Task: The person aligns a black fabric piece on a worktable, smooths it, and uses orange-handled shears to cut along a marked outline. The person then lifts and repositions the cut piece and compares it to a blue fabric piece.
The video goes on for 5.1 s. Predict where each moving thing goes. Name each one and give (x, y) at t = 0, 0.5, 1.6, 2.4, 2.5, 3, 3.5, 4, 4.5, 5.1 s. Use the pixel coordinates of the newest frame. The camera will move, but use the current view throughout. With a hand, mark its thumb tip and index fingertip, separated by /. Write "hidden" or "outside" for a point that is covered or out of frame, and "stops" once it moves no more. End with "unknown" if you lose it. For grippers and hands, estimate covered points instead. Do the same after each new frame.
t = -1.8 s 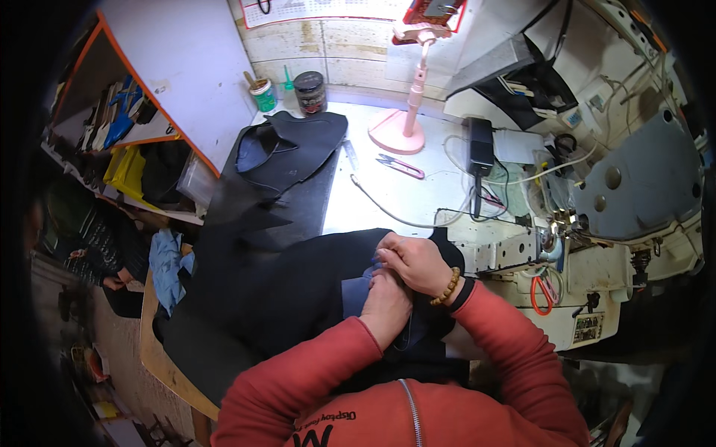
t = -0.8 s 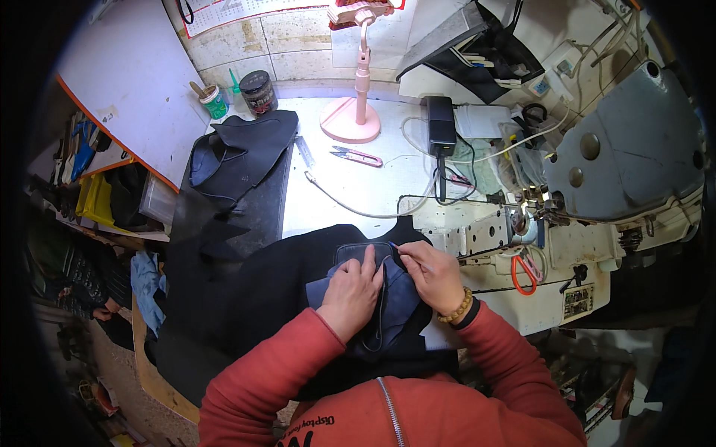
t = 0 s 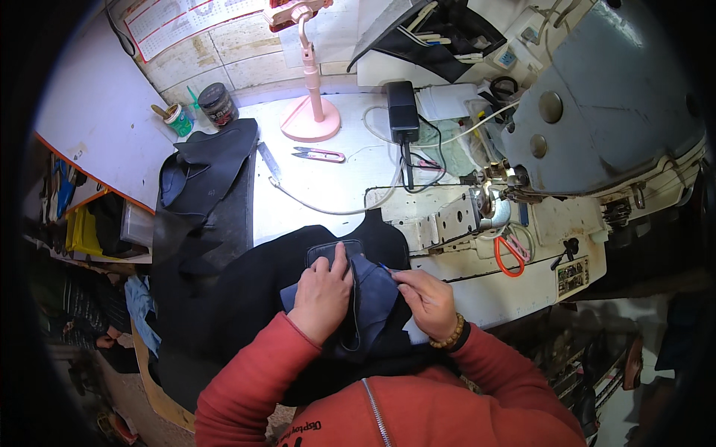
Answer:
blue fabric shoe upper: (356, 297) (359, 294) (325, 297) (367, 289) (356, 292) (344, 289) (287, 105) (270, 132) stops
marking pen with blue tip: (396, 274) (416, 259) (286, 267) (382, 253) (390, 259) (419, 286) (422, 287) (442, 284) (452, 276) hidden
left hand: (340, 287)/(346, 267) (345, 286)/(349, 265) (362, 287)/(360, 284) (343, 283)/(342, 257) (322, 292)/(332, 264) (331, 335)/(344, 320) (251, 137)/(212, 88) (336, 330)/(331, 292) (371, 343)/(364, 304) (380, 339)/(371, 301)
right hand: (401, 284)/(397, 277) (424, 268)/(420, 258) (290, 268)/(285, 266) (382, 259)/(369, 241) (402, 290)/(391, 273) (408, 318)/(408, 297) (414, 315)/(413, 298) (430, 314)/(431, 295) (447, 301)/(444, 284) (480, 268)/(483, 249)

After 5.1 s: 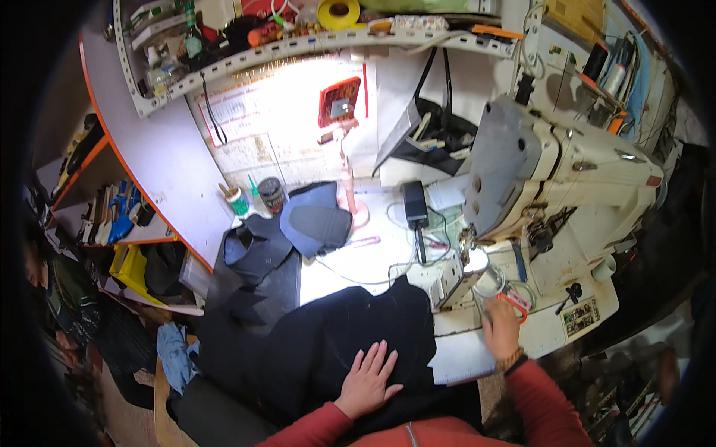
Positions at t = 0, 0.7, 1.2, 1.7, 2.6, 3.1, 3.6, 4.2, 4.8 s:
black fabric sheet: (324, 344) (324, 344) (324, 344) (324, 344) (324, 344) (324, 344) (324, 344) (322, 359) (322, 358)
marking pen with blue tip: hidden hidden hidden hidden (516, 291) (514, 283) (513, 266) stops
left hand: (401, 385)/(394, 353) (396, 386)/(390, 353) (394, 386)/(386, 353) (273, 274)/(271, 273) (405, 383)/(394, 350) (405, 383)/(394, 351) (293, 373)/(274, 350) (241, 358)/(234, 356) (246, 316)/(239, 298)
right hand: (486, 321)/(486, 304) (461, 346)/(461, 339) (457, 346)/(456, 339) (456, 323)/(458, 307) (521, 303)/(521, 282) (522, 295)/(523, 290) (495, 319)/(489, 305) (420, 365)/(412, 361) (411, 372)/(408, 371)

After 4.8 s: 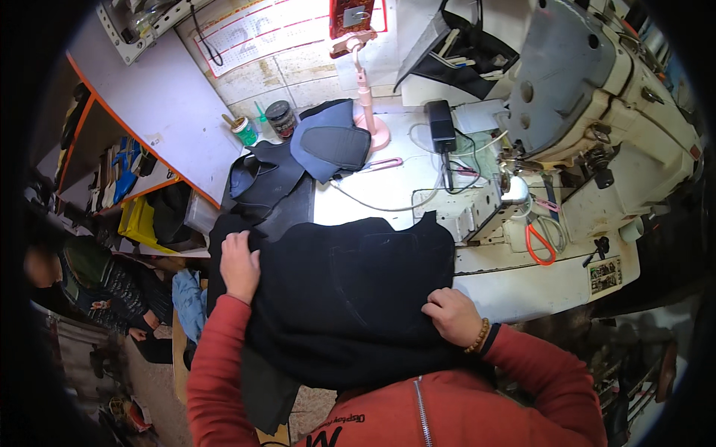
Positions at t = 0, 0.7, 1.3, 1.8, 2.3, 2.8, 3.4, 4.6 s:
black fabric sheet: (336, 296) (331, 302) (333, 312) (336, 313) (350, 312) (347, 315) (341, 315) (342, 307)
left hand: (256, 252)/(247, 233) (337, 241)/(333, 232) (345, 268)/(345, 266) (349, 260)/(352, 249) (354, 257)/(349, 260) (354, 256)/(352, 256) (360, 257)/(350, 259) (344, 252)/(346, 243)
right hand: (432, 313)/(429, 312) (436, 314)/(430, 310) (436, 314)/(430, 309) (435, 313)/(430, 308) (437, 320)/(437, 296) (435, 331)/(432, 316) (434, 333)/(429, 326) (443, 323)/(432, 315)

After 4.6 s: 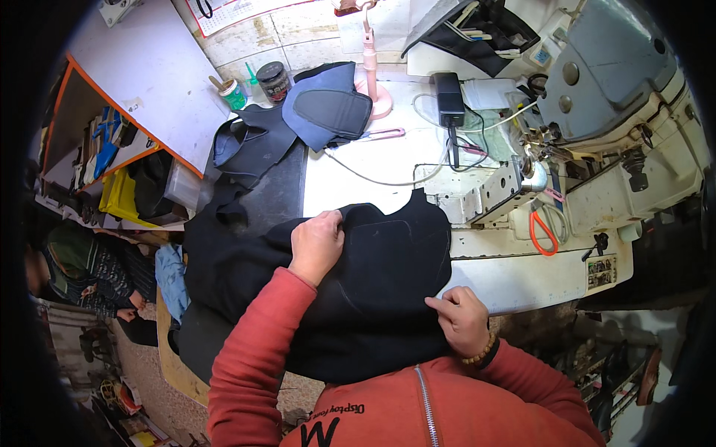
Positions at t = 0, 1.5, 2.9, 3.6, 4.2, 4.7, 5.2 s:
left hand: (337, 228)/(339, 218) (338, 221)/(337, 216) (405, 282)/(406, 243) (414, 297)/(411, 250) (372, 293)/(379, 252) (379, 338)/(401, 315) (421, 326)/(424, 296)
right hand: (441, 310)/(430, 301) (430, 296)/(427, 290) (428, 312)/(422, 300) (424, 332)/(426, 297) (420, 341)/(424, 314) stops

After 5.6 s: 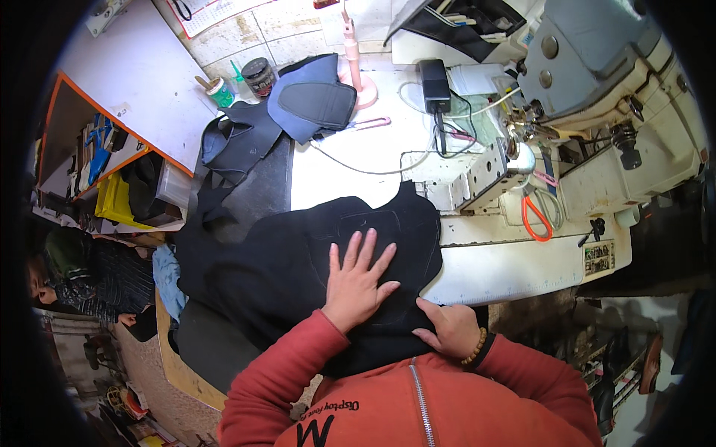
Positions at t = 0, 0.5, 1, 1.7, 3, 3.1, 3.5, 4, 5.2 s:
black fabric sheet: (315, 277) (315, 277) (315, 277) (323, 272) (321, 258) stops
orange-handled shears: (536, 213) (536, 213) (536, 213) (536, 213) (536, 213) (536, 213) (536, 213) (533, 212) (497, 264)
left hand: (394, 283)/(392, 246) (381, 260)/(365, 224) (261, 276)/(221, 257) (212, 228)/(205, 217) (387, 267)/(360, 224) (372, 259)/(356, 221) (367, 252)/(353, 216) (371, 277)/(371, 246) (401, 292)/(401, 247)
right hand: (416, 332)/(419, 300) (423, 294)/(422, 275) (385, 287)/(386, 235) (372, 280)/(381, 229) (396, 335)/(389, 299) (398, 332)/(390, 293) (382, 301)/(381, 255) (544, 218)/(540, 195) (506, 283)/(498, 251)

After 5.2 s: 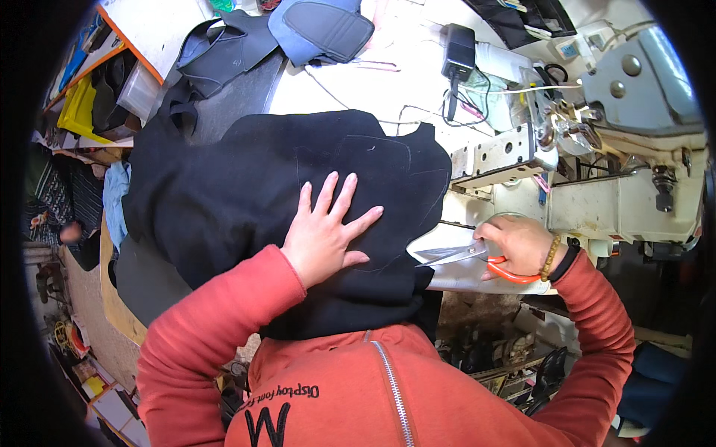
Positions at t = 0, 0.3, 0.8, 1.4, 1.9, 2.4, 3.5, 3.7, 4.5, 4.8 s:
orange-handled shears: (479, 253) (461, 246) (448, 245) (459, 246) (438, 250) (449, 260) (435, 291) (424, 291) (409, 298) (413, 299)
left hand: (366, 257)/(377, 207) (371, 255)/(389, 194) (383, 216)/(392, 162) (389, 220)/(396, 161) unknown
right hand: (480, 275)/(480, 239) (467, 275)/(465, 237) (462, 274)/(449, 237) (478, 260)/(471, 237) (455, 282)/(448, 244) (465, 288)/(462, 253) (435, 322)/(447, 288) (420, 327)/(436, 290) (403, 329)/(419, 295) (407, 329)/(424, 299)

